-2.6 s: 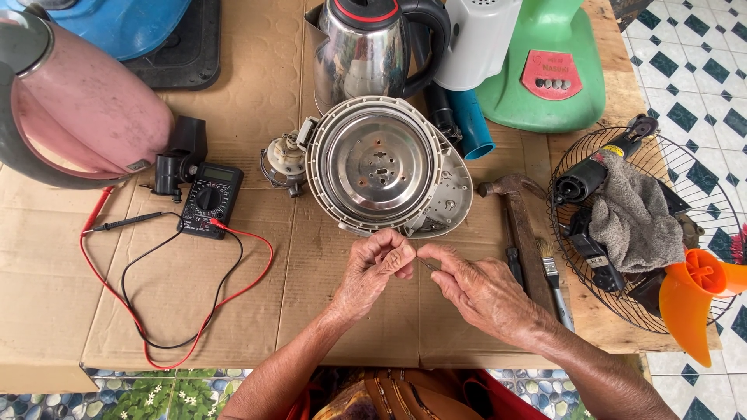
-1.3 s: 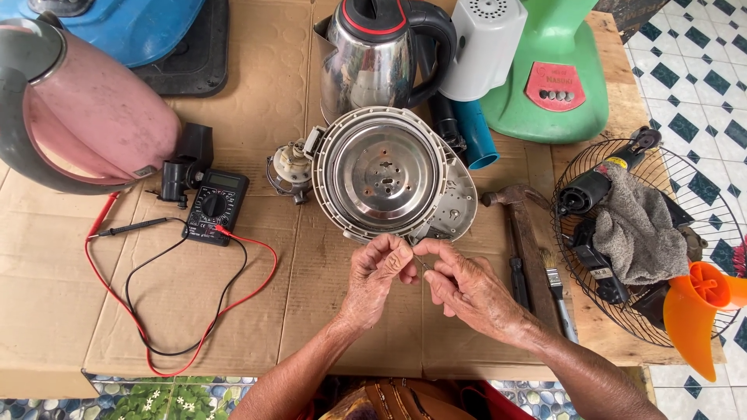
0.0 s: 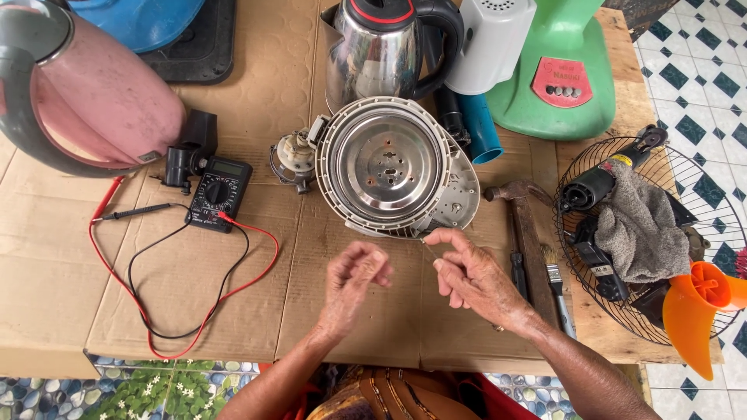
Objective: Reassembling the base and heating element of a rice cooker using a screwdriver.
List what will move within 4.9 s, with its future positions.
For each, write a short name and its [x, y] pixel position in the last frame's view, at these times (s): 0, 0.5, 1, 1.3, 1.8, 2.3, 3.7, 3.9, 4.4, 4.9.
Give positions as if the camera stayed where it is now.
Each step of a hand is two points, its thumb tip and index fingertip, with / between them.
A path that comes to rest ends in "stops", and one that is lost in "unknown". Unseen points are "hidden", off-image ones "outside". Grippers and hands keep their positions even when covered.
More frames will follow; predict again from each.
grey cooker housing with steel inner pot: [391, 168] [390, 171] [392, 171] [398, 175] [405, 178] [412, 178] [392, 177] stops
small clear-handled tester screwdriver: [465, 280] [487, 278] [487, 276] [484, 269] [474, 271] [460, 273] [449, 280] stops
left hand: [379, 250]/[384, 255] [378, 231]/[354, 217] [383, 230]/[362, 207] [383, 237]/[356, 200] [382, 241]/[363, 197] [381, 239]/[368, 192] [367, 245]/[355, 208] stops
right hand: [442, 265]/[429, 245] [458, 252]/[446, 237] [457, 253]/[444, 239] [448, 247]/[438, 234] [440, 252]/[432, 242] [432, 253]/[427, 248] [423, 253]/[421, 244] stops

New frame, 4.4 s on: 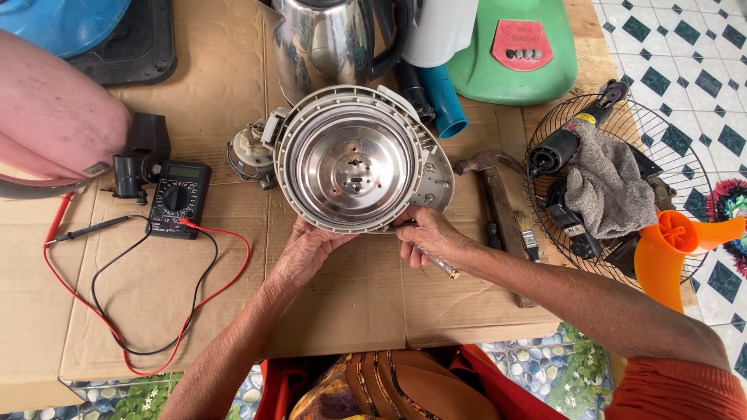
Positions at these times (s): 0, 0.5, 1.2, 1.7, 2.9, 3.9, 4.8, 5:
small clear-handled tester screwdriver: [430, 255] [429, 256] [427, 251] [429, 249] [446, 246] [462, 229] [461, 268] [457, 268]
right hand: [399, 234]/[395, 224] [400, 234]/[396, 226] [397, 229]/[396, 220] [400, 228]/[397, 218] [428, 241]/[410, 223] [473, 220]/[458, 225] [464, 284]/[452, 274] [450, 280]/[437, 266]

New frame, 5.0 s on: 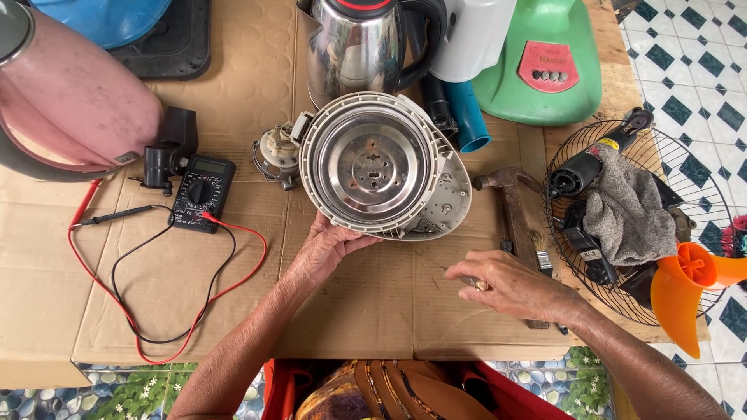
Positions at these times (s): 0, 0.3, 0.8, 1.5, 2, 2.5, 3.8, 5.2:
small clear-handled tester screwdriver: [470, 281] [480, 224] [455, 216] [453, 216] [457, 215] [455, 222] [458, 219] [455, 232]
right hand: [463, 293]/[450, 278] [470, 228]/[466, 225] [450, 212]/[448, 211] [445, 216]/[442, 213] [448, 215]/[446, 211] [444, 226]/[441, 219] [450, 225]/[447, 216] [451, 239]/[448, 230]

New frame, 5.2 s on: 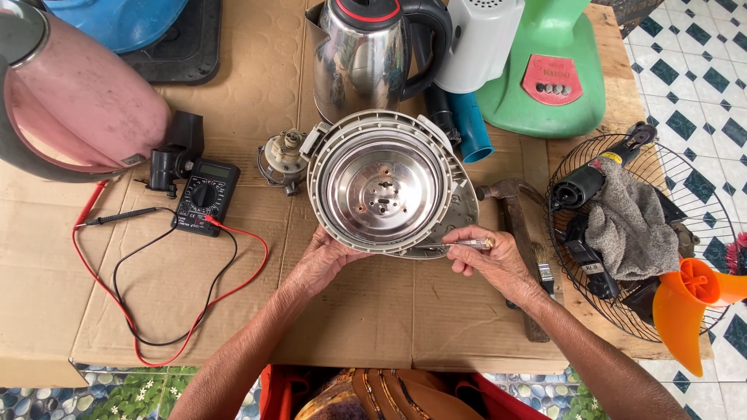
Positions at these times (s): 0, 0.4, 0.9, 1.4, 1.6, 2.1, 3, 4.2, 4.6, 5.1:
grey cooker housing with steel inner pot: [385, 183] [386, 183] [382, 177] [381, 177] [380, 182] [376, 184] [376, 190] [365, 231] [367, 144] [297, 131]
small clear-handled tester screwdriver: [455, 244] [462, 257] [464, 251] [462, 241] [463, 239] [460, 242] [441, 284] stops
left hand: [363, 248]/[353, 213] [363, 250]/[354, 214] [364, 239]/[353, 204] [364, 238]/[351, 214] [364, 242]/[351, 225] [355, 241]/[339, 234] [346, 246]/[328, 222] [336, 218]/[319, 171] [320, 234]/[301, 141] [257, 177]/[241, 131]
right hand: [450, 251]/[447, 241] [459, 261]/[455, 249] [468, 252]/[463, 242] [472, 236]/[464, 231] [475, 234]/[467, 229] [472, 238]/[465, 233] [464, 250]/[464, 234] [433, 205]/[434, 192] [446, 200]/[439, 162] [447, 149]/[401, 169]

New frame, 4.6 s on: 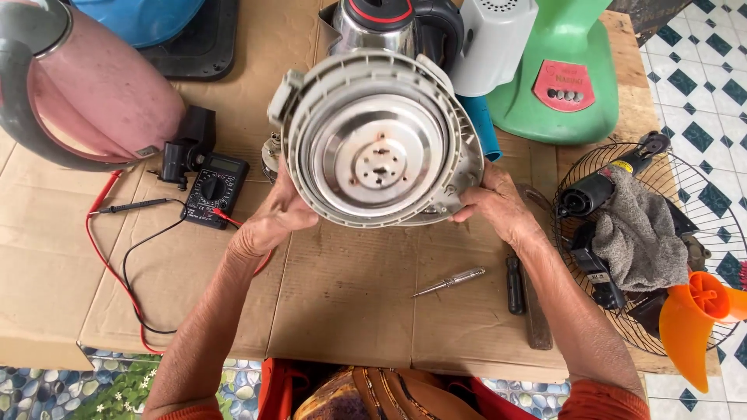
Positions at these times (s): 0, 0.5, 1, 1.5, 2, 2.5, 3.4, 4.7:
grey cooker housing with steel inner pot: [378, 142] [310, 126] [231, 110] [361, 180] [409, 211] [397, 199] [397, 190] [392, 194]
left hand: [329, 229]/[313, 137] [270, 170]/[255, 125] [188, 177]/[197, 167] [300, 207]/[295, 179] [365, 224]/[353, 211] [355, 211]/[346, 193] [363, 219]/[343, 176] [359, 229]/[333, 179]
right hand: [456, 200]/[450, 162] [458, 148]/[412, 168] [377, 207]/[381, 206] [430, 183]/[428, 176] [497, 189]/[497, 182] [458, 231]/[456, 218] [422, 261]/[421, 255] [410, 259]/[426, 256]

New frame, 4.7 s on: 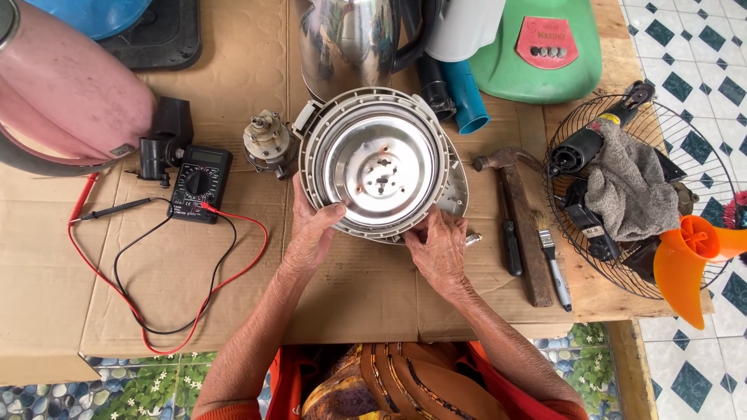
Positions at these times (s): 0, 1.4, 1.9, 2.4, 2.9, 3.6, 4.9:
grey cooker housing with steel inner pot: [379, 166] [383, 137] [397, 111] [386, 111] [376, 111] stops
small clear-handled tester screwdriver: [458, 246] [458, 246] [458, 246] [458, 246] [458, 246] [458, 246] [439, 249]
left hand: [350, 204]/[318, 155] [351, 177]/[326, 127] [364, 147]/[340, 87] [350, 154]/[337, 108] [342, 163]/[320, 126] [349, 191]/[325, 164] [396, 212]/[399, 213]
right hand: [403, 231]/[419, 226] [459, 206]/[475, 194] [442, 196]/[457, 176] [417, 191]/[422, 182] [420, 187]/[425, 180] [421, 186]/[427, 182] [449, 251]/[444, 245]

